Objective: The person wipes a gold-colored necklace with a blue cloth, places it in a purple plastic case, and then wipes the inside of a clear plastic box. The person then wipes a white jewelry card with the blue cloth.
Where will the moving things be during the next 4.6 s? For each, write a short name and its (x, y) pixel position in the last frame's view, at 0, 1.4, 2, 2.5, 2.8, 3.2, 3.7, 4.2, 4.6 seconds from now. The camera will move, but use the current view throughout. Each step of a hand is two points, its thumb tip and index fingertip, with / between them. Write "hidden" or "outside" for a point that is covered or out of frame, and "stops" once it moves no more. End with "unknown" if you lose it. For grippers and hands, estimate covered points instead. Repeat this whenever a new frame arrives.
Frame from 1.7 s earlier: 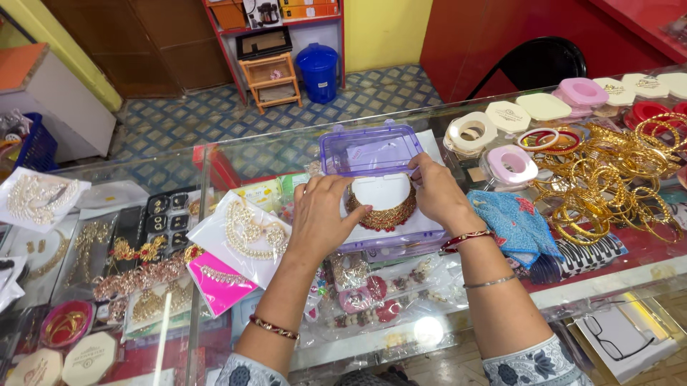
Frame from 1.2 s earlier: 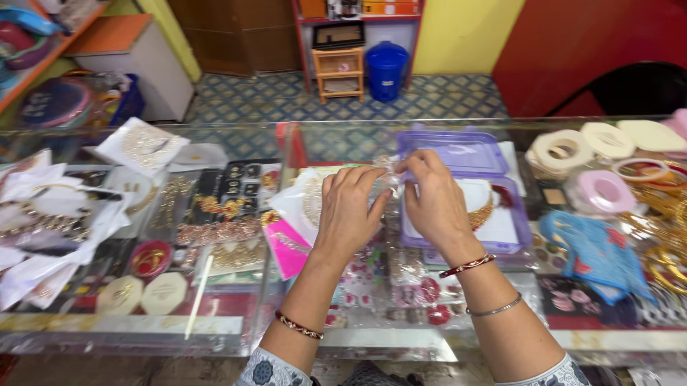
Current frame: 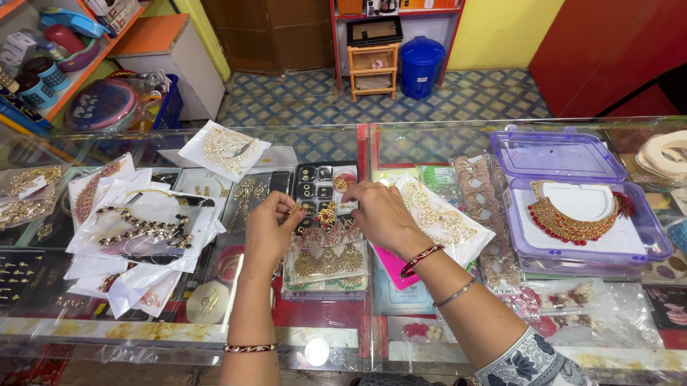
gold and red earring: (295, 212) (667, 230) (650, 254) (645, 252) (643, 251) (642, 253) (632, 245) stops
left hand: (304, 214)/(294, 208) (636, 238)/(646, 215) (640, 252)/(656, 232) (626, 254)/(651, 257) (619, 254)/(652, 258) (625, 251)/(647, 254) (621, 227)/(650, 225) (476, 196)/(495, 182) (325, 234)/(319, 209)
right hand: (360, 214)/(347, 203) (684, 225)/(669, 220) (677, 246)/(662, 242) (659, 236)/(653, 237) (647, 239)/(644, 232) (649, 241)/(644, 231) (670, 218)/(667, 200) (525, 205)/(523, 190) (390, 229)/(383, 219)

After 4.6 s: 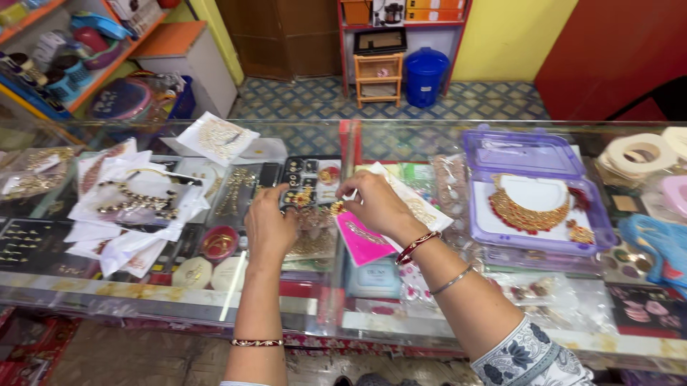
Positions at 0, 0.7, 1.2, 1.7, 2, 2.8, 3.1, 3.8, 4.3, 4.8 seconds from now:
gold and red pendant: (337, 208) (333, 206) (337, 187) (414, 172) (468, 189) (506, 185) (537, 208) (560, 204) (551, 200) (538, 197)
left hand: (289, 209)/(285, 186) (324, 208)/(321, 195) (329, 188)/(327, 180) (408, 177)/(408, 156) (463, 189)/(469, 169) (504, 176)/(510, 169) (539, 204)/(546, 192) (563, 200)/(561, 198) (546, 190)/(543, 190) (536, 188)/(530, 187)
right hand: (346, 206)/(341, 197) (341, 208)/(337, 197) (341, 188)/(344, 183) (425, 179)/(425, 162) (477, 185)/(469, 164) (535, 197)/(528, 194) (573, 178)/(566, 178) (597, 173)/(587, 177) (581, 170)/(574, 173) (558, 163)/(555, 165)

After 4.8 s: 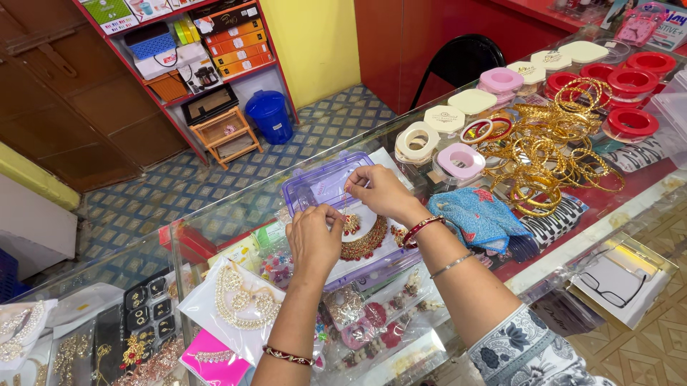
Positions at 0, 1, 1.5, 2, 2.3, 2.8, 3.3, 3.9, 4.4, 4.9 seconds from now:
gold and red earring: (134, 351) (134, 351) (134, 351) (134, 351) (134, 351) (122, 344) (160, 309) (306, 246) (325, 270) (320, 269)
left hand: (342, 220)/(338, 221) (349, 224)/(344, 216) (348, 223)/(344, 215) (316, 217)/(308, 211) (207, 263)/(197, 253) (137, 338)/(115, 333) (156, 295)/(158, 282) (292, 257)/(302, 239) (289, 266)/(296, 237) (299, 265)/(294, 241)
right hand: (349, 190)/(350, 191) (357, 192)/(356, 189) (360, 195)/(356, 190) (329, 199)/(324, 192) (240, 249)/(235, 240) (171, 315)/(169, 308) (159, 320)/(129, 283) (309, 244)/(308, 238) (323, 264)/(322, 261) (319, 259)/(314, 252)

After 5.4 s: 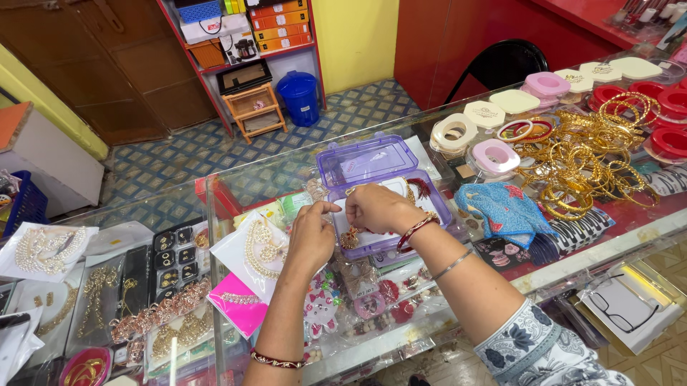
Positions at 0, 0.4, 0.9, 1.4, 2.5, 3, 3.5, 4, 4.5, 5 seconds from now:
left hand: (327, 227)/(335, 210) (335, 229)/(332, 212) (338, 231)/(332, 208) (335, 233)/(332, 208) (319, 188)/(320, 166) (350, 181)/(354, 182) (371, 220)/(371, 192) (371, 207)/(367, 181) (380, 212)/(368, 180) (356, 246)/(373, 193)
right hand: (359, 224)/(357, 223) (350, 218)/(347, 216) (353, 223)/(349, 223) (357, 232)/(346, 228) (454, 150)/(439, 151) (444, 147)/(420, 149) (418, 206)/(408, 198) (421, 216)/(409, 202) (416, 222)/(413, 208) (413, 218)/(412, 205)

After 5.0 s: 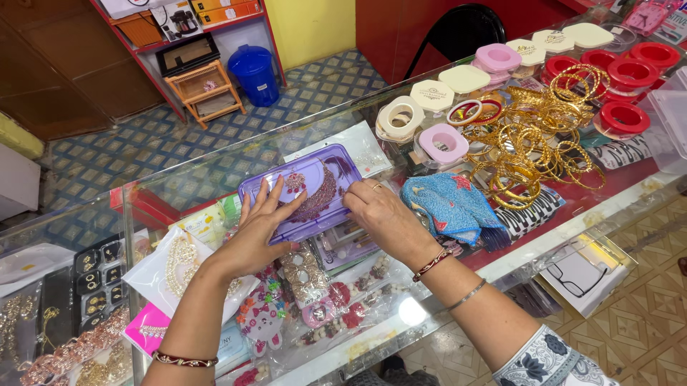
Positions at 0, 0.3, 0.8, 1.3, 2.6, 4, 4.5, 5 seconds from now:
purple plastic case: (304, 196) (301, 193) (298, 193) (295, 188) outside hidden hidden hidden
gold necklace with red beads: (316, 200) (316, 200) (316, 200) (269, 207) outside hidden hidden hidden
gold and red pendant: (295, 183) (295, 183) (295, 183) (250, 187) outside hidden hidden hidden
left hand: (296, 251)/(310, 191) (289, 240)/(307, 191) (306, 250)/(302, 189) (280, 207)/(234, 182) outside unknown
right hand: (351, 217)/(348, 204) (353, 215)/(348, 202) (346, 218)/(348, 188) (343, 182)/(344, 170) outside unknown

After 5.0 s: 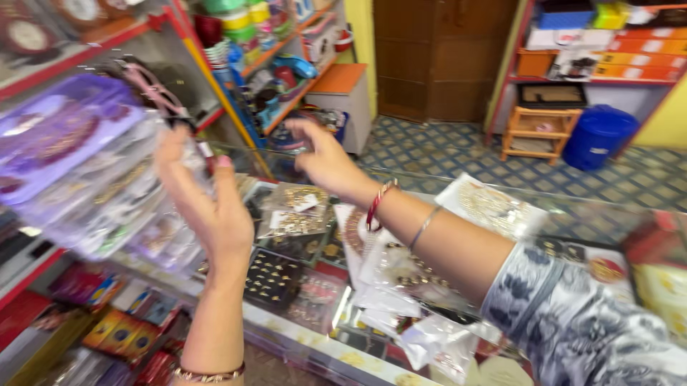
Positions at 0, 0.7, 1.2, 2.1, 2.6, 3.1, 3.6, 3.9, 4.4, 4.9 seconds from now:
copper necklace on white card: (356, 228) (356, 228) (356, 228) (359, 217) (375, 222) (379, 220) (378, 227) (332, 200) (251, 193) (257, 195)
pale necklace in white packet: (492, 209) (492, 209) (492, 209) (492, 209) (492, 209) (471, 193) (442, 196) (374, 190) (275, 184) (288, 200)
pile of jewelry packets with black necklace: (419, 284) (432, 260) (438, 263) (497, 306) (596, 325) (624, 308) stops
clear packets of gold jewelry: (297, 211) (297, 211) (284, 200) (289, 200) (289, 200) (289, 200) (289, 200) (289, 200) (299, 212) (306, 223)
left hand: (224, 163)/(186, 134) (353, 192)/(334, 165) (322, 190)/(304, 172) (345, 218)/(316, 212) (464, 263)/(427, 239) (386, 239)/(333, 219) (369, 233)/(352, 220) (340, 214)/(330, 203) (286, 198)/(247, 218) (290, 212)/(256, 208)
right hand: (299, 164)/(287, 127) (413, 243)/(420, 208) (359, 274)/(358, 215) (426, 325)/(412, 265) (537, 349)/(499, 279) (483, 201)/(490, 175) (452, 187)/(457, 188) (388, 179)/(378, 181) (288, 200)/(295, 176) (297, 217)/(304, 202)

